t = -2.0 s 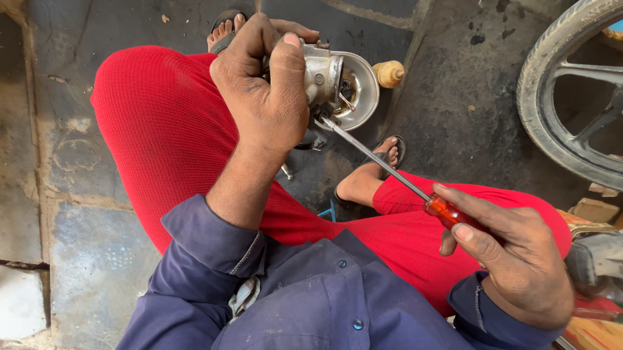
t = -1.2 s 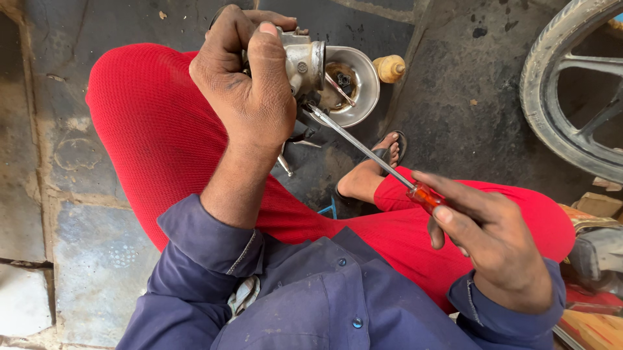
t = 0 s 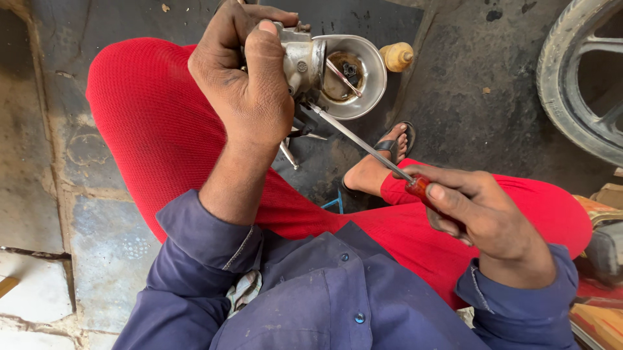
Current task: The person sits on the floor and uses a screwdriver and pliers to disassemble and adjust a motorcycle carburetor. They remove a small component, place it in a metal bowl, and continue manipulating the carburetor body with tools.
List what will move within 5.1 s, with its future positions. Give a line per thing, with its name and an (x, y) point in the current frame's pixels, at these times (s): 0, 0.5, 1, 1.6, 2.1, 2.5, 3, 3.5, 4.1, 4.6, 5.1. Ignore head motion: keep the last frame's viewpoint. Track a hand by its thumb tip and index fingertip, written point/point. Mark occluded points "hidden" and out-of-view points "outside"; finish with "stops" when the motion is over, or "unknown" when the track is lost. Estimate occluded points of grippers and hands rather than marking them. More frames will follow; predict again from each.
metal carburetor with black hose: (295, 66) (293, 70) (298, 69) (298, 70) (297, 68) (256, 60) (281, 84) (282, 78) (292, 106) (311, 133) (324, 134)
red-handled screwdriver: (399, 172) (378, 178) (386, 179) (411, 169) (373, 179) (397, 139) (376, 129) stops
silver locking pliers: (292, 144) (292, 144) (292, 144) (292, 144) (292, 144) (292, 144) (292, 144) (341, 136) (405, 126) (353, 234) (364, 224)
left hand: (265, 25)/(263, 59) (265, 31)/(269, 62) (271, 27)/(275, 53) (275, 28)/(278, 60) (272, 30)/(275, 55) outside/(225, 9) (254, 28)/(276, 34) (249, 23)/(277, 17) (276, 30)/(318, 36) (301, 65)/(337, 65) (313, 74)/(348, 74)
right hand: (432, 189)/(402, 171) (409, 190)/(394, 167) (420, 200)/(399, 178) (424, 189)/(395, 184) (386, 194)/(362, 184) (402, 159)/(397, 139) (311, 150)/(319, 137) (276, 145)/(274, 131) (388, 170)/(372, 151) (358, 279)/(321, 262) (391, 291)/(321, 236)

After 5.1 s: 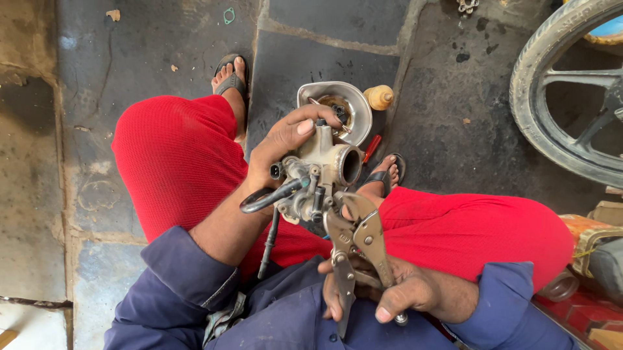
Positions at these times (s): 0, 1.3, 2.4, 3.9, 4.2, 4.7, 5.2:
metal carburetor with black hose: (316, 173) (341, 193) (323, 193) (330, 231) (330, 219) (357, 178) (372, 186)
silver locking pliers: (358, 253) (357, 264) (361, 276) (353, 293) (351, 285) (370, 256) (364, 266)
left hand: (304, 124)/(335, 121) (353, 148)/(374, 158) (320, 145)/(345, 148) (355, 189)/(373, 196) (359, 172)/(377, 190) (319, 126)/(384, 116) (319, 202)/(364, 167)
right hand: (387, 317)/(319, 267) (347, 303)/(350, 308) (371, 320)/(337, 321) (349, 331)/(345, 332) (351, 326)/(349, 328) (368, 311)/(363, 311) (356, 318)/(355, 317)

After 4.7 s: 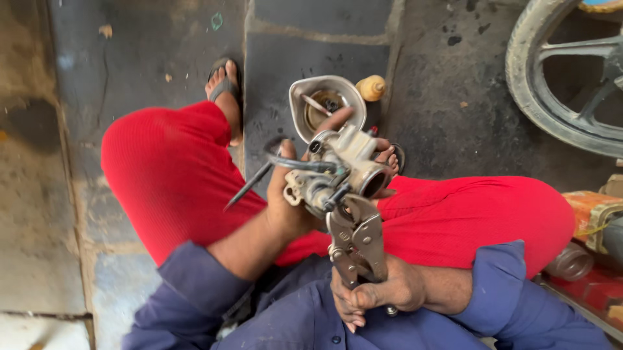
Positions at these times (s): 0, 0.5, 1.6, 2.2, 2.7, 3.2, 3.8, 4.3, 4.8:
metal carburetor with black hose: (339, 173) (345, 179) (334, 188) (303, 190) (316, 231) (332, 263) (307, 286) (305, 298) (305, 281)
silver locking pliers: (357, 248) (353, 259) (348, 263) (339, 257) (360, 280) (385, 299) (369, 309) (373, 327) (445, 314)
left hand: (296, 126)/(360, 109) (290, 200)/(339, 162) (287, 211)/(338, 171) (264, 188)/(300, 180) (275, 267)/(312, 187) (296, 210)/(328, 192) (348, 255)/(344, 265) (350, 270)/(344, 283) (337, 241)/(341, 251)
right hand: (359, 302)/(357, 302) (349, 310)/(351, 309) (335, 316)/(352, 316) (345, 276)/(329, 266) (375, 301)/(358, 281) (401, 317)/(374, 295) (402, 328)/(387, 281) (413, 343)/(394, 298) (439, 324)/(444, 289)

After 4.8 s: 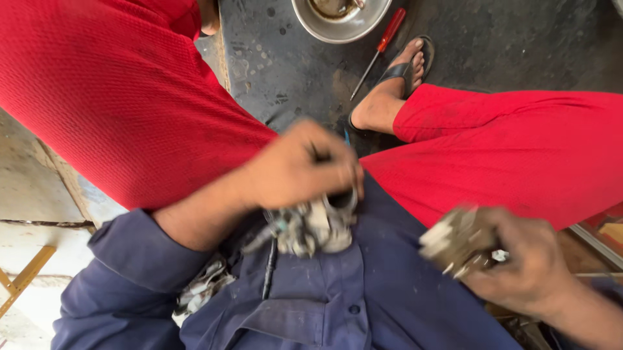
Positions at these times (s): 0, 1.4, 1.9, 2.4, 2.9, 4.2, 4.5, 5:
metal carburetor with black hose: (311, 222) (352, 87) (361, 130) (298, 48) (282, 49) (311, 87) (303, 77) (219, 15)
silver locking pliers: (462, 245) (456, 37) (453, 41) (381, 153) (400, 170) (376, 156) (375, 147) (454, 59)
left hand: (354, 174)/(357, 185) (322, 81)/(307, 68) (360, 189)/(391, 93) (331, 105)/(289, 3) (316, 112)/(281, 9) (328, 141)/(329, 42) (334, 135)/(316, 31) (126, 10)/outside
right hand: (453, 254)/(466, 220) (405, 122)/(409, 59) (417, 124)/(413, 89) (410, 210)/(359, 162) (448, 284)/(347, 190) (411, 226)/(349, 196) (395, 215)/(348, 182) (446, 134)/(429, 99)

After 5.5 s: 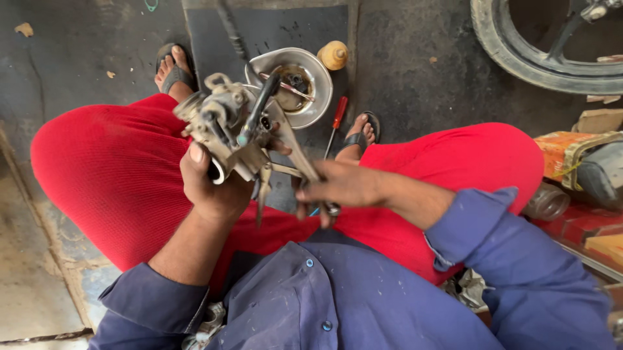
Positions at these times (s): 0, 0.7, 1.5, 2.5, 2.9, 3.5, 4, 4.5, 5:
metal carburetor with black hose: (226, 128) (216, 139) (231, 145) (242, 119) (240, 127) (240, 129) (240, 132) (242, 133) (251, 137)
silver locking pliers: (282, 151) (279, 172) (279, 174) (325, 189) (322, 181) (319, 181) (322, 182) (321, 182) (320, 191)
left hand: (199, 154)/(243, 103) (219, 172)/(208, 105) (231, 176)/(224, 115) (262, 147)/(228, 106) (265, 154)/(232, 110) (270, 173)/(238, 117) (271, 178)/(237, 117) (274, 179)/(238, 118) (276, 173)/(242, 124)
right hand: (309, 196)/(290, 177) (302, 217)/(301, 198) (296, 221)/(292, 201) (360, 249)/(311, 220) (362, 246)/(301, 210) (361, 246)/(306, 221) (345, 235)/(313, 221) (335, 214)/(311, 219) (328, 226)/(315, 222)

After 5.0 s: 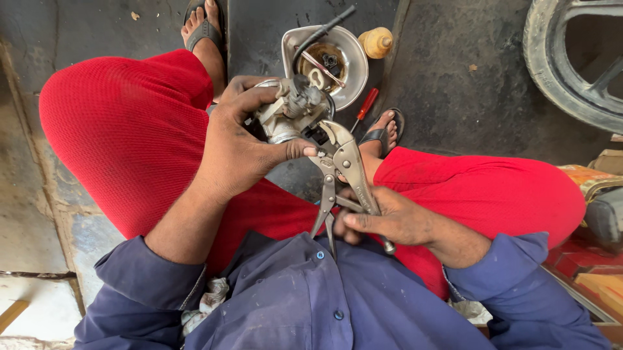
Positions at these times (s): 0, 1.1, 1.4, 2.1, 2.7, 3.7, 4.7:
metal carburetor with black hose: (292, 110) (271, 85) (277, 89) (287, 86) (268, 60) (297, 100) (320, 143)
silver locking pliers: (345, 180) (312, 182) (308, 181) (313, 178) (370, 178) (358, 177) (358, 213)
left hand: (311, 153)/(284, 94) (250, 80)/(258, 68) (267, 82)/(271, 71) (277, 84)/(281, 69) (277, 116)/(265, 43) (314, 168)/(298, 80) (329, 201)/(322, 127)
right hand: (349, 217)/(332, 210) (356, 241)/(361, 206) (370, 223)/(361, 205) (356, 222)/(336, 195) (386, 254)/(337, 193) (382, 241)/(329, 205) (343, 265)/(341, 255)

